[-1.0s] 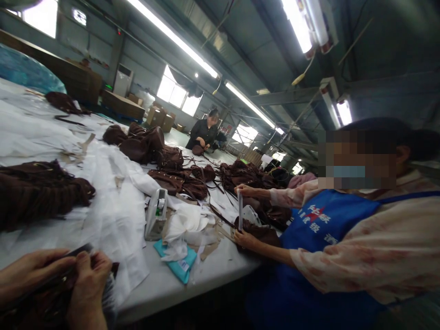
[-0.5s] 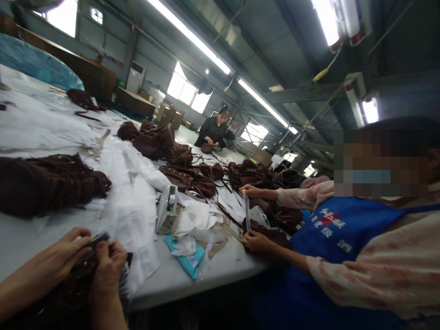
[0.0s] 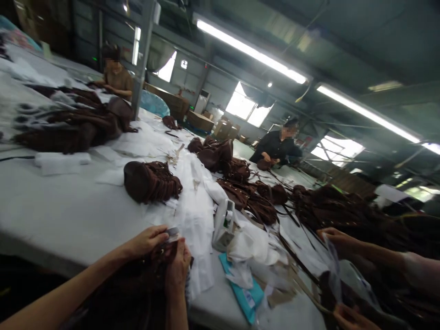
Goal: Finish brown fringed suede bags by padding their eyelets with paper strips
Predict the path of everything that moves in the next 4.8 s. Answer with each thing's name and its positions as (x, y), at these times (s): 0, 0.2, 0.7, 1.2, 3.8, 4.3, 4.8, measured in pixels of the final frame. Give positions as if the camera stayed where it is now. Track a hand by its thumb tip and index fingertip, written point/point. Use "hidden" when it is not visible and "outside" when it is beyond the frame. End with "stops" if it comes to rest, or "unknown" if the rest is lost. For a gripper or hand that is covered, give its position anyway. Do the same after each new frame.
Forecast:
brown fringed suede bag: (141, 293) (141, 294) (138, 300) (129, 293) (158, 268) (149, 281) (140, 282)
tan cardboard strip: hidden hidden hidden hidden hidden (203, 256) (188, 245)
white paper wrapping strip: (173, 235) (174, 236) (171, 236) (168, 236) (162, 239) (163, 240) (155, 227)
left hand: (171, 234)/(169, 241) (169, 240)/(167, 245) (165, 246)/(164, 247) (166, 238)/(160, 245) (160, 232)/(161, 239) (163, 234)/(160, 241) (152, 221)/(152, 229)
right hand: (184, 237)/(170, 246) (177, 237)/(169, 243) (174, 236)/(165, 242) (173, 242)/(177, 235) (256, 252)/(250, 261) (208, 258)/(206, 256) unknown

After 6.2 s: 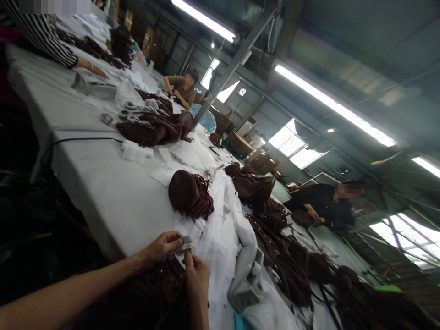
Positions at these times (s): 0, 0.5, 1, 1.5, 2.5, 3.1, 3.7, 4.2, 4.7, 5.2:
brown fringed suede bag: (155, 296) (151, 294) (153, 297) (154, 296) (151, 302) (149, 301) (149, 305) (154, 306) (156, 313) (156, 315)
tan cardboard strip: (188, 256) (186, 251) (189, 246) (187, 245) (188, 245) (188, 247) (190, 247) (193, 258) (199, 267) (198, 268)
white paper wrapping strip: (186, 245) (186, 244) (189, 252) (189, 253) (189, 255) (191, 257) (190, 256) (190, 258) (190, 281) (189, 285)
left hand: (185, 240)/(185, 244) (184, 242)/(187, 240) (186, 249)/(189, 247) (187, 251)/(186, 254) (187, 256)/(186, 258) (185, 263)/(188, 262) (192, 257)/(186, 261) (192, 257)/(187, 262) (185, 280)/(185, 284) (185, 286)/(186, 290)
right hand: (188, 250)/(182, 263) (188, 250)/(180, 264) (188, 255)/(181, 262) (188, 259)/(183, 258) (186, 262)/(180, 258) (189, 263)/(181, 265) (193, 260)/(183, 267) (190, 296)/(195, 265) (194, 272)/(191, 273) (192, 274)/(191, 267)

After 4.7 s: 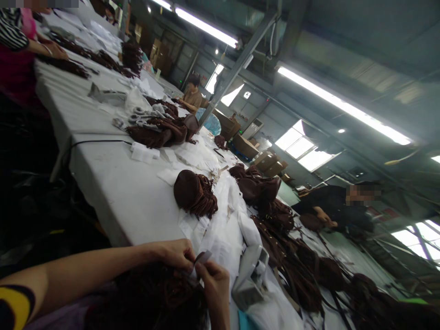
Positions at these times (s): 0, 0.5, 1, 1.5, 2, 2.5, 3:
brown fringed suede bag: (162, 299) (162, 300) (156, 308) (154, 309) (152, 306) (153, 296) (154, 292)
white paper wrapping strip: (193, 271) (192, 276) (192, 278) (190, 281) (190, 271) (191, 256) (193, 249)
left hand: (189, 271)/(188, 274) (188, 275)/(190, 280) (186, 277)/(183, 281) (185, 278)/(182, 280) (187, 267)/(184, 271) (193, 250)/(186, 257) (196, 238)/(190, 246)
right hand: (198, 263)/(195, 265) (195, 265)/(194, 260) (197, 273)/(193, 271) (199, 271)/(195, 275) (200, 266)/(191, 271) (190, 264)/(190, 254) (198, 256)/(192, 255)

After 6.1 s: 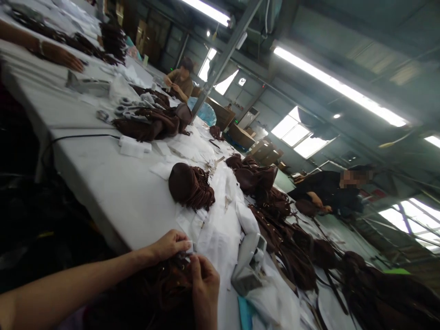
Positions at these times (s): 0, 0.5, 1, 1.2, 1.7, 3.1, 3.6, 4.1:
brown fringed suede bag: (155, 295) (149, 294) (150, 294) (150, 295) (150, 295) (146, 300) (150, 296) (146, 305)
white paper wrapping strip: (188, 247) (186, 244) (184, 243) (182, 243) (183, 242) (185, 239) (181, 239) (178, 234)
left hand: (193, 244)/(188, 251) (191, 242)/(187, 250) (190, 237)/(183, 247) (189, 235)/(183, 244) (188, 233)/(183, 243) (188, 238)/(189, 228) (183, 226)/(184, 238) (180, 224)/(182, 235)
right hand: (194, 256)/(187, 260) (188, 243)/(182, 252) (187, 242)/(181, 253) (186, 244)/(180, 249) (187, 244)/(194, 246) (188, 248)/(201, 233) (209, 280)/(196, 282) (146, 311)/(144, 309)

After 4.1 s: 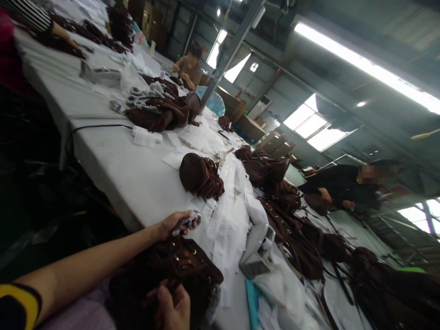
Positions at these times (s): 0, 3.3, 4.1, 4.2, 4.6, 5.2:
brown fringed suede bag: (165, 280) (193, 263) (187, 274) (188, 273) (189, 278) (188, 278)
white paper wrapping strip: (192, 220) (191, 201) stops
white rectangular paper piece: hidden (191, 260) (196, 256) (195, 253) (201, 261) (201, 268)
left hand: (193, 211)/(195, 221) (189, 253)/(192, 250) (206, 251)/(206, 255) (208, 245)/(205, 252) (208, 249)/(207, 251) (204, 253)/(204, 258)
right hand: (165, 284)/(163, 282) (207, 242)/(203, 245) (210, 243)/(211, 240) (206, 245)/(207, 241) (212, 264)/(208, 265) (208, 268)/(200, 267)

